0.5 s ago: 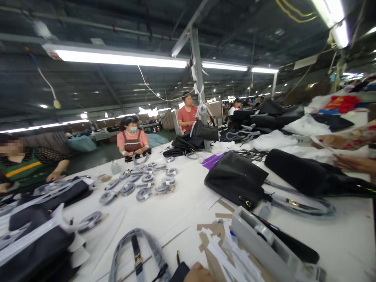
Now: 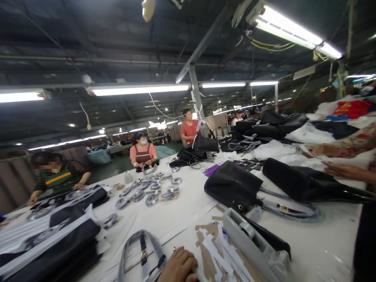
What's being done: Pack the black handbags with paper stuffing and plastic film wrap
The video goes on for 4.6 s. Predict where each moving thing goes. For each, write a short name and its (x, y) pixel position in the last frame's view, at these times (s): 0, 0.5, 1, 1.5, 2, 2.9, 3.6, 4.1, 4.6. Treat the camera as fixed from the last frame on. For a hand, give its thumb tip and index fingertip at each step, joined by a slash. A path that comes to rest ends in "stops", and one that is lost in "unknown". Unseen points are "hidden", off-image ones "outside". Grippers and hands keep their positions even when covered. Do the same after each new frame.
black handbag with gold clasp: (162, 274) outside outside outside outside outside outside outside hidden
left hand: (198, 278)/(197, 268) (200, 270)/(197, 274) (183, 278)/(189, 268) outside unknown

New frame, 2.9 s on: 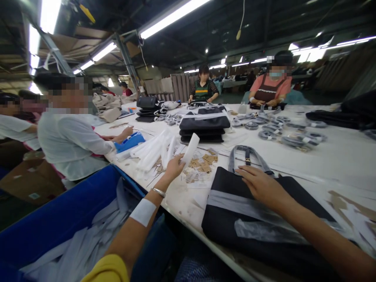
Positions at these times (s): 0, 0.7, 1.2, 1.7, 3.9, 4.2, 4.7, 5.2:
black handbag with gold clasp: (267, 219) (259, 211) (260, 211) hidden (261, 201) (263, 203) (257, 199) (257, 200)
white foam strip: (190, 150) (201, 156) (215, 165) (210, 181) (218, 198) (219, 204) (214, 201) (216, 203)
clear plastic film band: (261, 215) (240, 213) (243, 215) hidden (250, 223) (250, 228) (247, 220) (248, 221)
left hand: (185, 163)/(186, 157) (208, 163)/(206, 161) (217, 182)/(214, 186) (207, 189)/(211, 190) (211, 218)/(215, 218) (214, 221)/(218, 219) (206, 218)/(207, 225) (203, 219)/(208, 220)
right hand: (245, 178)/(234, 171) (226, 176)/(221, 176) (226, 177)/(219, 175) unknown

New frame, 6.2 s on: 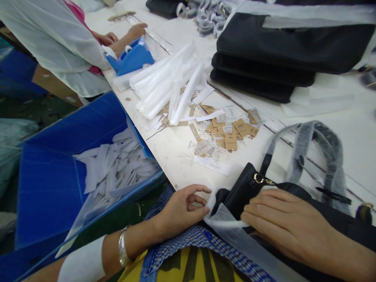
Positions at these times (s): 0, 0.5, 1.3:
black handbag with gold clasp: (288, 239) (284, 240) (301, 266)
white foam strip: (219, 221) (215, 205) (234, 200)
clear plastic film band: (247, 247) (247, 244) (290, 266)
left hand: (211, 213)/(210, 194) (211, 207)/(212, 212) (222, 219)/(221, 209)
right hand: (254, 223)/(242, 218) (244, 225)/(235, 216) (253, 202)/(241, 182)

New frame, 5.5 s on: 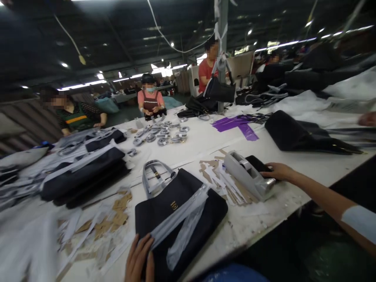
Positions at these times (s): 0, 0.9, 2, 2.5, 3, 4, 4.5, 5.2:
black handbag with gold clasp: (179, 219) (183, 218) (186, 215) (183, 215) (188, 213) (180, 219) (182, 221) (180, 218)
clear plastic film band: (181, 217) (180, 215) (188, 225) (187, 224) (192, 223) (179, 224) (183, 231) (182, 234)
left hand: (150, 257)/(153, 241) (150, 200)/(152, 192) (163, 193)/(163, 193) (167, 195)/(168, 193) (169, 192)/(170, 190) (166, 207)/(166, 208) (176, 232)/(180, 228) (180, 237)/(184, 234)
right hand: (261, 172)/(263, 170) (200, 179)/(195, 179) (169, 185)/(170, 190) (166, 192)/(173, 192) (159, 179)/(162, 176) (178, 204)/(174, 209) (186, 211)/(179, 221) (186, 215)/(178, 222)

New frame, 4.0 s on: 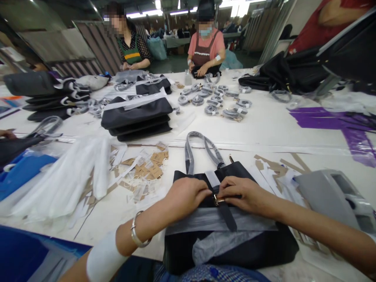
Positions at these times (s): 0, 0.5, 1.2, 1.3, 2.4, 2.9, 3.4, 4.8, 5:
clear plastic film band: (223, 223) (227, 234) (231, 245) (231, 242) (223, 218) (214, 219) stops
left hand: (209, 193)/(207, 192) (217, 229)/(220, 225) (224, 242)/(225, 236) (222, 237)/(223, 231) (210, 222)/(218, 211) (212, 230)/(217, 219) (211, 226)/(222, 215) (231, 241)/(242, 223) (231, 240)/(243, 225)
right hand: (224, 198)/(217, 200) (230, 209)/(217, 213) (229, 214)/(216, 214) (229, 213)/(216, 213) (239, 217)/(227, 201) (235, 220)/(219, 207) (235, 219)/(219, 201) (334, 265)/(326, 244) outside

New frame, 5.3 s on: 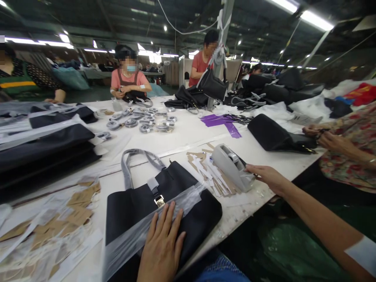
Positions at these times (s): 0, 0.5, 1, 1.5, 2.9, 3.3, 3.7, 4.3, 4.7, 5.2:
black handbag with gold clasp: (160, 222) (160, 222) (160, 222) (160, 222) (172, 225) (170, 212) (171, 203) (168, 194) (165, 192) (164, 188)
clear plastic film band: (154, 225) (154, 225) (154, 225) (154, 225) (170, 229) (172, 220) (176, 216) hidden hidden hidden
piece of clear tape: (244, 168) (262, 181) (224, 200) (189, 200) hidden hidden hidden hidden hidden hidden
left hand: (181, 231)/(183, 209) (181, 231)/(183, 210) (181, 231)/(183, 209) (182, 233)/(182, 210) (140, 263)/(140, 232) (124, 159)/(123, 153) (132, 152)/(134, 151) (140, 144)/(139, 145) (137, 133)/(139, 143) (143, 140)/(141, 149)
right hand: (246, 166)/(243, 171) (264, 177)/(260, 179) (225, 201)/(227, 206) (189, 201)/(197, 196) (206, 204)/(196, 191) (156, 154)/(154, 153) (153, 151)/(151, 151) (151, 141)/(147, 147) (151, 145)/(149, 143) (152, 141)/(154, 150)

